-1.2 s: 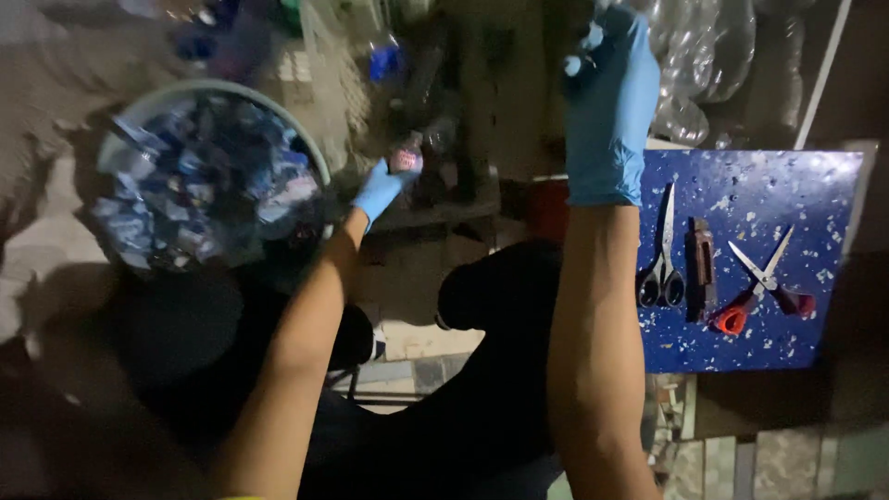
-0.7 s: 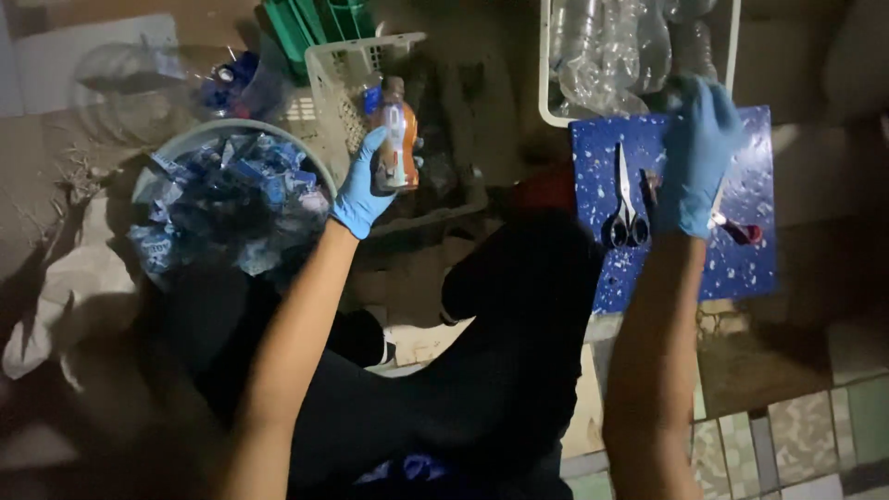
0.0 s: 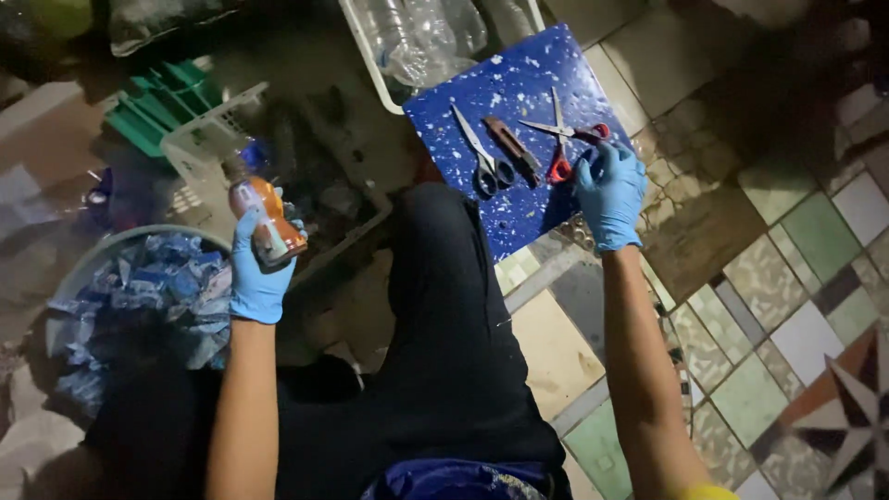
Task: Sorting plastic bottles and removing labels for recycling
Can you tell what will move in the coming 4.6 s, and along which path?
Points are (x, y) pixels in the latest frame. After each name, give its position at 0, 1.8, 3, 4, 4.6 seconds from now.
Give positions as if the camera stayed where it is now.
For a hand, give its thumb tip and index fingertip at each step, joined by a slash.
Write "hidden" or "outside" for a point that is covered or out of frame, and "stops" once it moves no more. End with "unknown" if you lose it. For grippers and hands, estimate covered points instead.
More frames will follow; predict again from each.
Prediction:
small plastic bottle: (264, 215) (138, 232) (96, 253) stops
red-handled scissors: (565, 135) (292, 296) (240, 328) (235, 329) (231, 331)
orange and white bottle label: (265, 218) (138, 232) (100, 254) stops
left hand: (257, 218)/(272, 197) (135, 245)/(144, 218) (89, 271)/(97, 238) (73, 274)/(93, 238) (77, 275)/(92, 241)
right hand: (582, 163)/(599, 144) (268, 332)/(263, 298) (231, 373)/(222, 349) (230, 370)/(217, 341) (224, 372)/(211, 346)

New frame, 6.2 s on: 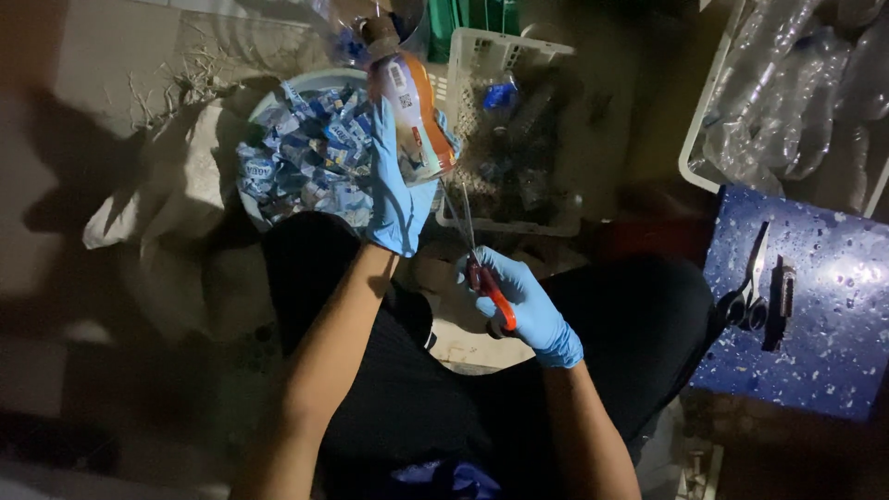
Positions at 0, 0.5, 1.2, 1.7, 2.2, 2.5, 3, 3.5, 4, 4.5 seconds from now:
small plastic bottle: (408, 107) (414, 106) (424, 111) (426, 121) (416, 113) (468, 144) (483, 158) (484, 157) (486, 168) (480, 173)
red-handled scissors: (475, 257) (482, 259) (480, 254) (508, 252) (491, 249) (553, 250) (543, 247) (533, 235) (559, 239) (505, 245)
orange and white bottle label: (410, 108) (416, 108) (425, 113) (427, 122) (418, 114) (469, 144) (483, 158) (484, 158) (487, 168) (482, 173)
left hand: (384, 118)/(409, 94) (390, 117)/(417, 95) (403, 119)/(433, 105) (405, 127)/(430, 103) (396, 142)/(405, 112) (450, 158)/(460, 134) (477, 157)/(488, 142) (471, 161)/(486, 158) (468, 174)/(483, 156) (502, 168)/(487, 162)
right hand: (466, 299)/(460, 281) (477, 296)/(469, 288) (476, 295)/(464, 282) (495, 300)/(479, 281) (474, 279)/(483, 249) (498, 231)/(530, 222) (485, 225)/(512, 221) (489, 225)/(512, 220) (490, 233)/(522, 227) (490, 236)/(498, 226)

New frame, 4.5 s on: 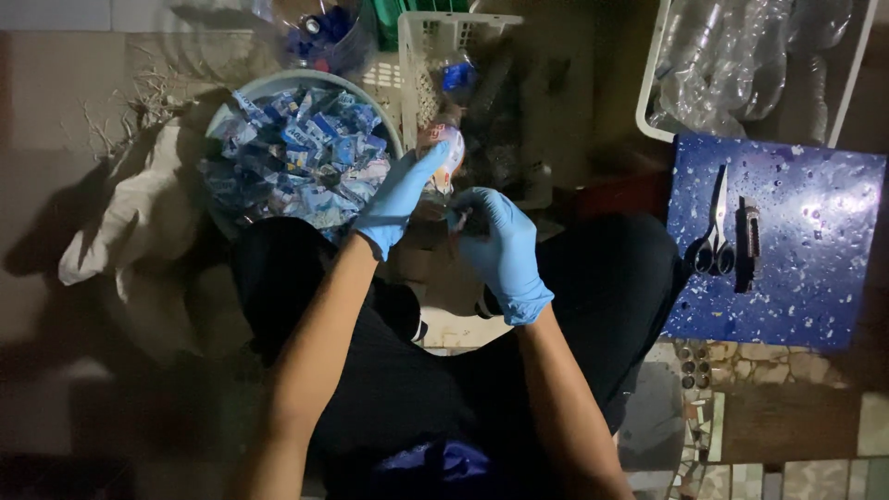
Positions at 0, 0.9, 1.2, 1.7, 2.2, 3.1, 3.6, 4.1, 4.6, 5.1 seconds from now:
small plastic bottle: (442, 153) (435, 141) (403, 110) (393, 118) (415, 122) (436, 127) (409, 111) (419, 120) (411, 123) (411, 128)
red-handled scissors: (464, 222) (497, 203) (475, 203) (710, 182) (800, 275) (817, 267) (802, 278) stops
orange and white bottle label: (443, 153) (436, 141) (404, 110) (395, 118) (416, 119) (438, 125) (409, 111) (420, 123) (415, 126) (415, 131)
left hand: (460, 145)/(448, 141) (439, 128)/(438, 139) (397, 109)/(417, 103) (374, 126)/(397, 100) (399, 118)/(414, 89) (420, 119)/(439, 93) (412, 128)/(408, 126) (448, 150)/(412, 108) (437, 160)/(404, 108) (420, 165)/(410, 126)
right hand: (455, 216)/(460, 204) (466, 198)/(483, 189) (444, 236)/(452, 228) (650, 193)/(691, 191) (782, 293)/(795, 290) (802, 271)/(815, 273) (468, 167)/(476, 158) (453, 171)/(456, 175) (447, 166)/(459, 173) (448, 165)/(455, 183)

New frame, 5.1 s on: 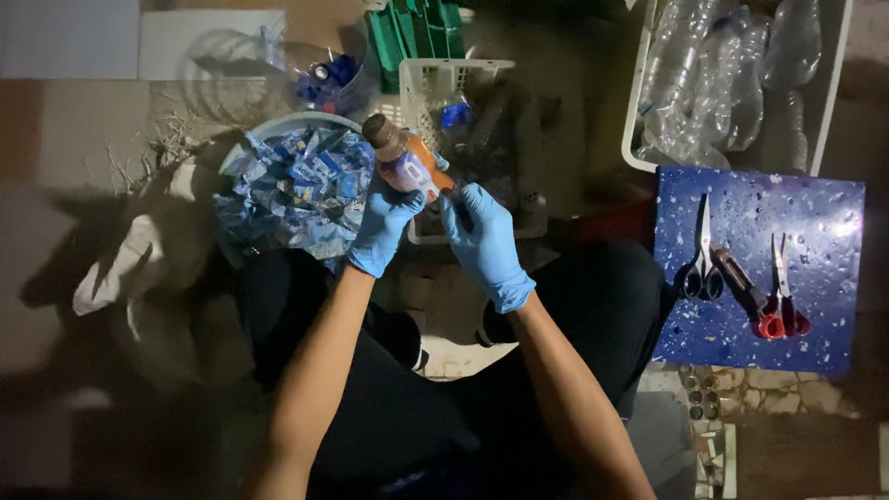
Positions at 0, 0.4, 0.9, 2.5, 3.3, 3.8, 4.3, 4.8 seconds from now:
small plastic bottle: (408, 164) (410, 170) (418, 173) (416, 167) (421, 176) (422, 173) (421, 170) (430, 174)
orange and white bottle label: (413, 167) (417, 173) (422, 177) (423, 170) (426, 180) (429, 177) (428, 175) (434, 181)
left hand: (418, 198)/(407, 162) (430, 202)/(412, 162) (435, 207)/(408, 151) (459, 175)/(407, 142) (409, 174)/(426, 164) (450, 186)/(409, 149) (431, 178)/(420, 153) (458, 196)/(425, 150)
right hand: (444, 197)/(451, 213) (453, 197)/(452, 208) (445, 209)/(456, 214) (446, 204)/(447, 208) (441, 216)/(449, 215) (439, 216)/(446, 228) (441, 206)/(458, 208) (446, 202)/(455, 202)

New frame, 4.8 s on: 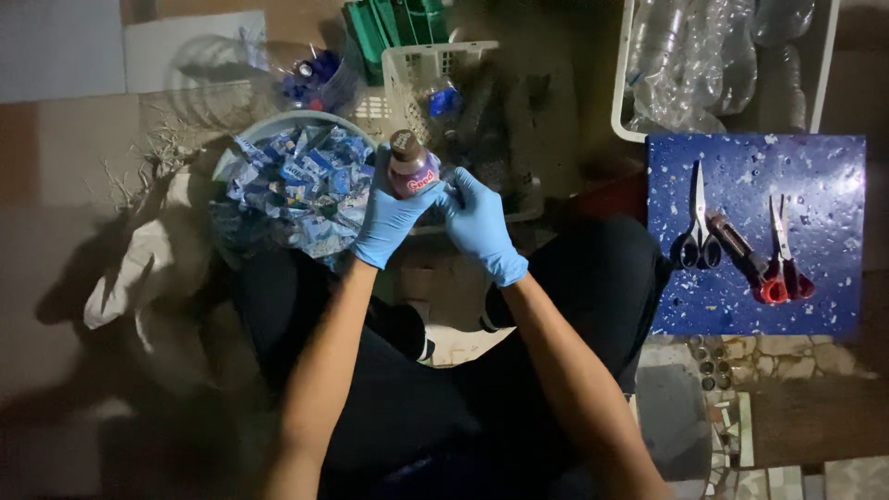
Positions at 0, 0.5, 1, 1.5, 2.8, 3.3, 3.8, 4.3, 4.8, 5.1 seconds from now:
small plastic bottle: (413, 168) (402, 165) (416, 189) (403, 175) (392, 165) (412, 165) (414, 167) (415, 165) (432, 168) (427, 174)
orange and white bottle label: (417, 175) (417, 172) (435, 182) (427, 171) (426, 193) (448, 169) (449, 178) (440, 184) stops
left hand: (443, 188)/(406, 144) (437, 165)/(392, 139) (444, 190)/(430, 163) (435, 165)/(411, 154) (372, 167)/(388, 147) (418, 172)/(419, 153) (440, 174)/(423, 152) (430, 167)/(416, 142) (444, 186)/(429, 148) (443, 187)/(428, 161)
right hand: (431, 195)/(439, 194) (413, 194)/(437, 193) (444, 191)/(445, 184) (433, 185)/(437, 185) (433, 184)/(438, 202) (425, 177)/(450, 167) (451, 185)/(459, 184) (424, 184)/(443, 176) (456, 177)/(460, 181) (449, 187)/(452, 186)

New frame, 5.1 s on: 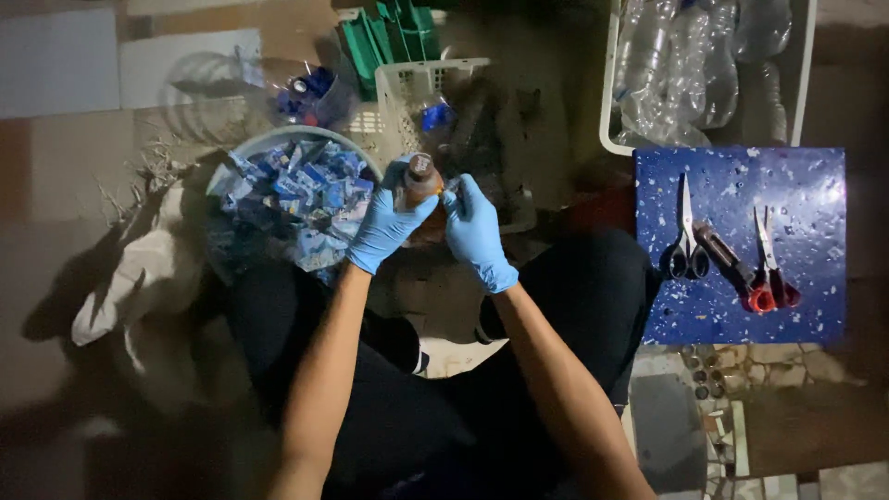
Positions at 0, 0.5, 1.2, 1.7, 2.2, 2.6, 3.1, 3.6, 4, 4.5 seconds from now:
small plastic bottle: (421, 183) (405, 173) (415, 183) (425, 185) (426, 185) (427, 186) (427, 192) (420, 183) (383, 170) (350, 161)
orange and white bottle label: (438, 197) (423, 211) (436, 199) (436, 193) (441, 196) (443, 195) (445, 189) (440, 175) (469, 174) (396, 204)
left hand: (437, 196)/(422, 171) (422, 183)/(406, 152) (428, 211)/(419, 163) (446, 207)/(424, 158) (430, 207)/(425, 157) (437, 205)/(432, 159) (434, 198)/(440, 161) (412, 197)/(413, 161) (392, 156)/(385, 148) (354, 193)/(344, 152)
right hand: (443, 196)/(445, 196) (407, 202)/(432, 194) (427, 198)/(440, 193) (448, 190)/(451, 196) (430, 188)/(438, 202) (434, 191)/(445, 200) (438, 192)/(445, 203) (457, 163)/(460, 181) (488, 157)/(489, 169) (423, 197)/(438, 188)

